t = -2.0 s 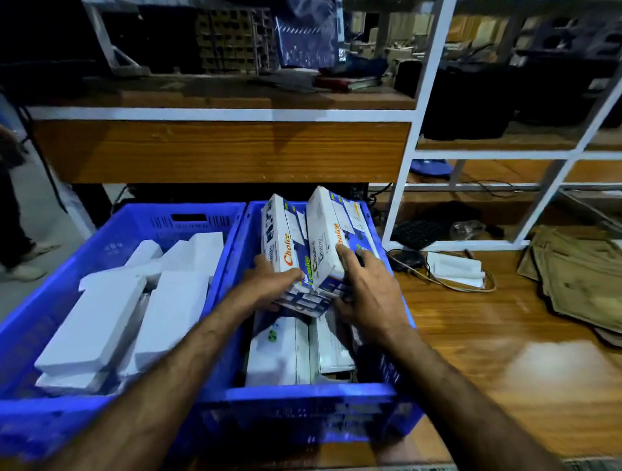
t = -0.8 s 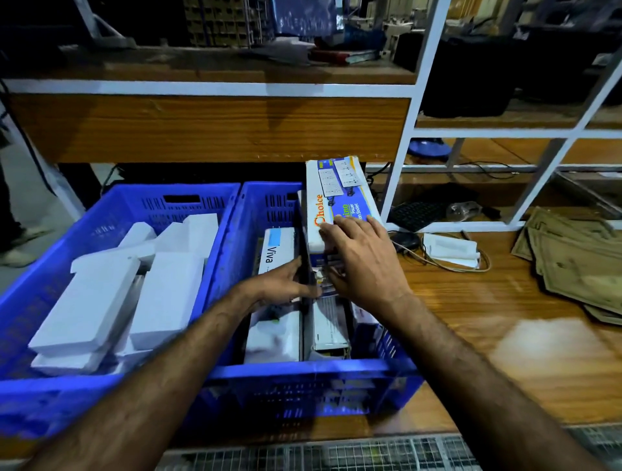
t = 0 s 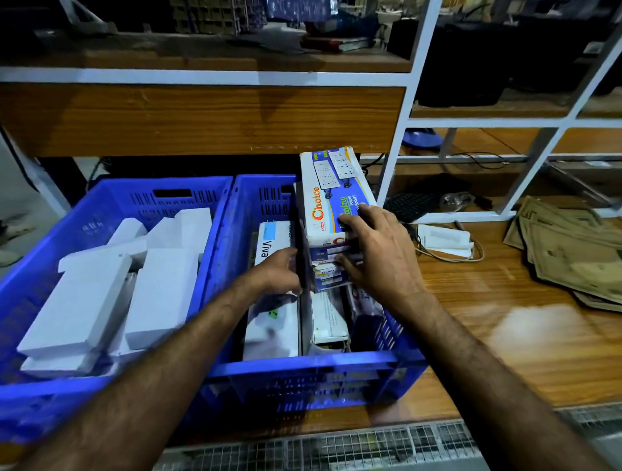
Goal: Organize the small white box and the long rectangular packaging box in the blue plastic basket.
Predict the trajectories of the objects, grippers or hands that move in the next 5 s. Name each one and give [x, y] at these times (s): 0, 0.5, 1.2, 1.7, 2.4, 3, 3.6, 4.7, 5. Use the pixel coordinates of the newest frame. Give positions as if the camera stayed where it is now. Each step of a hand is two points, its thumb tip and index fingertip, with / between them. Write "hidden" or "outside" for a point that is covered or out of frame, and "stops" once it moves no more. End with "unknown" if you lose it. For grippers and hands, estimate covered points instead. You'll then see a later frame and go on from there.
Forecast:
Choice extension socket box: [327, 275] [315, 274] [279, 238] [273, 238] [265, 237] [279, 238] [288, 231] [288, 223] [285, 242]
Choice extension socket box: [336, 199] [317, 204] [307, 208] [333, 227] [333, 227] [326, 224] [333, 225] stops
long white Viva box: [273, 296] [273, 296] [273, 296] [273, 296] [273, 296] [273, 296] [264, 329] [247, 271] [245, 283]
left hand: [303, 295]/[306, 265] [304, 285]/[277, 221] [281, 236]/[291, 248] [277, 223]/[271, 252] [289, 249]/[274, 228] [303, 272]/[275, 223] [294, 286]/[270, 226] [276, 284]/[289, 259] [288, 289]/[285, 276]
right hand: [340, 262]/[348, 219] [324, 263]/[328, 225] [297, 245]/[335, 208] [285, 288]/[276, 250] [289, 278]/[292, 262] [316, 271]/[326, 262] [245, 334]/[278, 301] [235, 338]/[282, 285] [260, 332]/[270, 311]

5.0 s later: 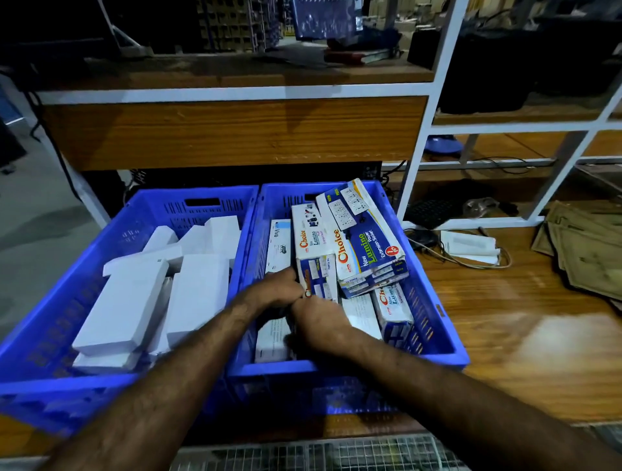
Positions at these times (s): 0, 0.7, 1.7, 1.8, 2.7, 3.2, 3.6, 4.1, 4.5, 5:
Choice extension socket box: [313, 248] [309, 253] [311, 242] [312, 240] [284, 216] [277, 225] stops
Choice extension socket box: [360, 233] [360, 233] [355, 225] [355, 226] [367, 223] [368, 223] [369, 229] stops
long white Viva box: [277, 286] [284, 270] [306, 325] stops
long white box with torn end: [361, 317] [361, 317] [361, 317] [361, 317] [361, 317] [361, 317] [361, 317] [368, 299] [364, 299] [360, 302]
left hand: [316, 293]/[311, 281] [291, 362]/[305, 269] [348, 290]/[307, 247] [344, 289]/[307, 247] [304, 253]/[273, 220] [307, 270]/[320, 231] [336, 282]/[343, 239] [336, 306]/[328, 259] [319, 301]/[327, 272] [322, 328]/[325, 269]
right hand: [290, 334]/[299, 315] [313, 304]/[315, 282] [337, 279]/[366, 246] [336, 286]/[365, 246] [347, 265]/[381, 245] [340, 271]/[352, 248] [343, 288]/[355, 250] [338, 314]/[347, 308] [335, 322]/[348, 307] [329, 326]/[348, 293]

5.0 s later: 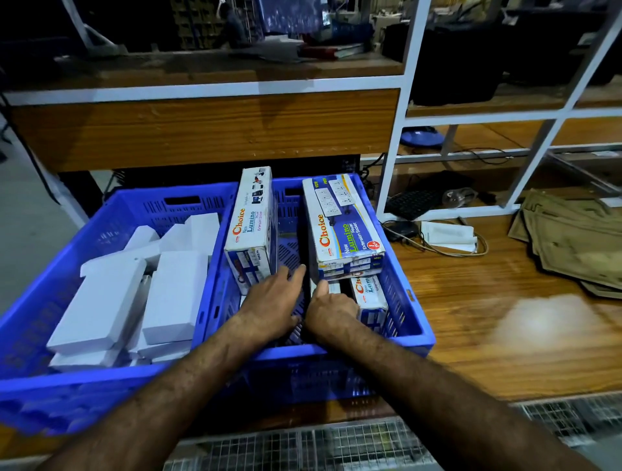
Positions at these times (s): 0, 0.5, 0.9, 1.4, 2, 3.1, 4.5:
Choice extension socket box: [251, 221] [251, 221] [251, 221] [255, 214] [254, 222] [254, 222] [281, 213]
Choice extension socket box: [342, 220] [342, 220] [342, 220] [341, 219] [340, 218] [324, 244] [319, 221]
long white box with torn end: [330, 289] [294, 262] [292, 272] [298, 313] stops
worn Choice extension socket box: [369, 296] [369, 296] [369, 296] hidden hidden [356, 243] [350, 236]
left hand: [299, 319]/[301, 261] [285, 320]/[296, 260] [292, 292]/[304, 252] [293, 265]/[262, 223] [327, 278]/[327, 233] [326, 292]/[325, 263] [286, 272]/[277, 231]
right hand: [307, 316]/[326, 283] [276, 331]/[301, 280] [296, 296]/[303, 272] [319, 277]/[334, 228] [324, 276]/[362, 234] [364, 283]/[358, 277] [285, 269]/[286, 206]

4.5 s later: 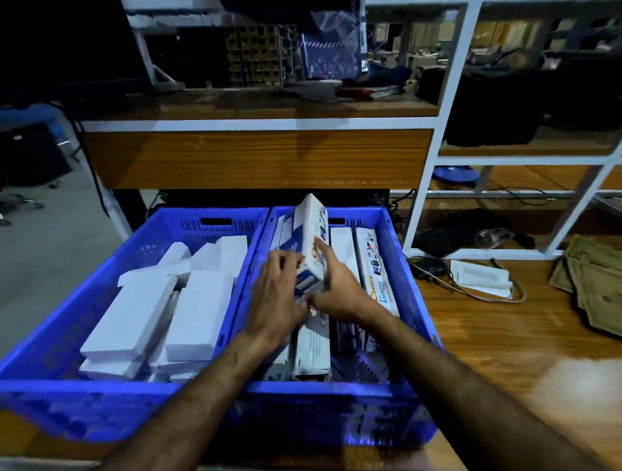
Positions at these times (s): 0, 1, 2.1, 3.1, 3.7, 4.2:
Choice extension socket box: [307, 243] [294, 255] [297, 259] stops
Choice extension socket box: [344, 254] [341, 265] stops
worn Choice extension socket box: [374, 272] [370, 257] [376, 271] [372, 259] [373, 269] [373, 269]
left hand: [307, 302]/[302, 260] [344, 309]/[346, 274] [283, 313]/[290, 280] [324, 346]/[323, 295] [328, 322]/[303, 269] [279, 353]/[247, 294]
right hand: [307, 299]/[313, 236] [353, 306]/[360, 282] [318, 304]/[315, 274] [357, 312]/[358, 291] [364, 309]/[375, 275] [300, 318]/[324, 271]

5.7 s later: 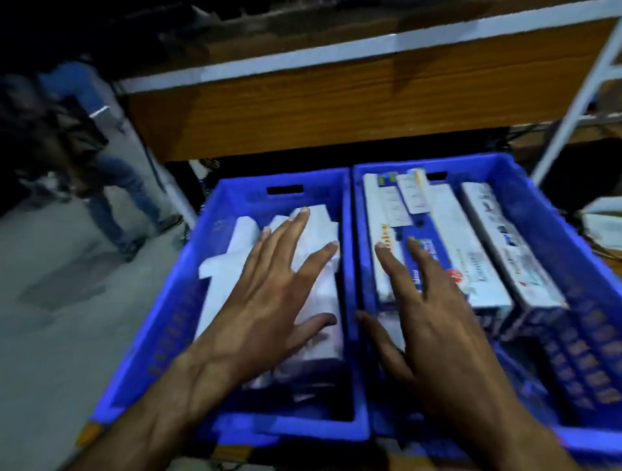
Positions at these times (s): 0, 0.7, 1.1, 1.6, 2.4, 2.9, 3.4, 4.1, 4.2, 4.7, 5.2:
plain white box: [319, 228] [319, 228] [319, 228] [307, 230] [250, 265] [248, 328] [272, 337] stops
plain white box: hidden hidden hidden hidden [206, 224] [206, 224] [298, 242] [305, 232] [300, 227] [274, 229] [277, 271]
narrow white box: [224, 264] [256, 263] [256, 272] [259, 279] [235, 269] [243, 270] [256, 280] [265, 282] [267, 282] [258, 258] [237, 272]
left hand: [331, 315]/[329, 245] [229, 277]/[241, 251] [221, 297]/[238, 265] [276, 243]/[267, 252] [234, 273]/[253, 246] [217, 269]/[236, 264] [273, 242]/[258, 239] [260, 294]/[260, 247] [260, 293]/[263, 247] [247, 262]/[251, 239] [237, 282]/[242, 267]
right hand: [364, 312]/[383, 251] [260, 279]/[289, 256] [251, 293]/[285, 271] [290, 256]/[319, 219] [245, 310]/[266, 231] [225, 340]/[242, 270] [291, 248]/[305, 225] [291, 248]/[324, 214] [287, 238]/[319, 204] [266, 249]/[292, 208] [283, 297]/[273, 251]

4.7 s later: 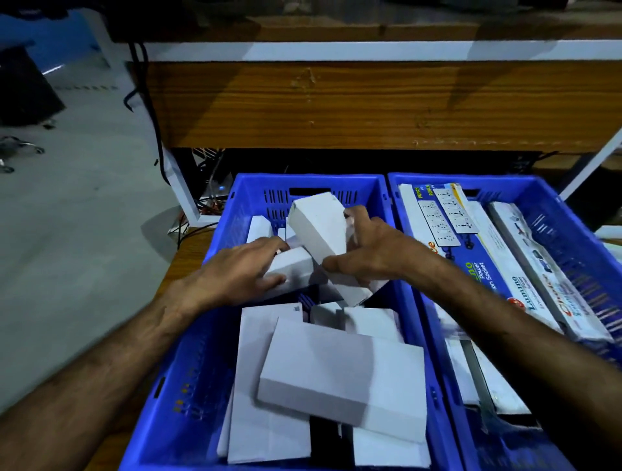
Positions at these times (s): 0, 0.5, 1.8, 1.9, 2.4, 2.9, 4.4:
plain white box: [328, 243] [341, 296] [351, 337] stops
narrow white box: [290, 269] [268, 285] [268, 298] stops
small white box: [259, 230] [259, 230] [258, 232] [259, 229] [264, 232] [267, 233] [282, 242]
plain white box: [293, 236] [293, 236] [304, 243] [305, 244] [297, 249] [298, 263] [313, 271]
left hand: [285, 275]/[289, 249] [277, 299]/[280, 281] [297, 253]/[279, 259] [293, 264]/[279, 257] [267, 242]/[258, 230] [273, 244]/[269, 234] [280, 242]/[292, 220]
right hand: [321, 266]/[343, 219] [362, 331]/[330, 270] [333, 259]/[322, 219] [333, 263]/[321, 220] [322, 268]/[288, 226] [318, 267]/[281, 247] [302, 251]/[303, 215]

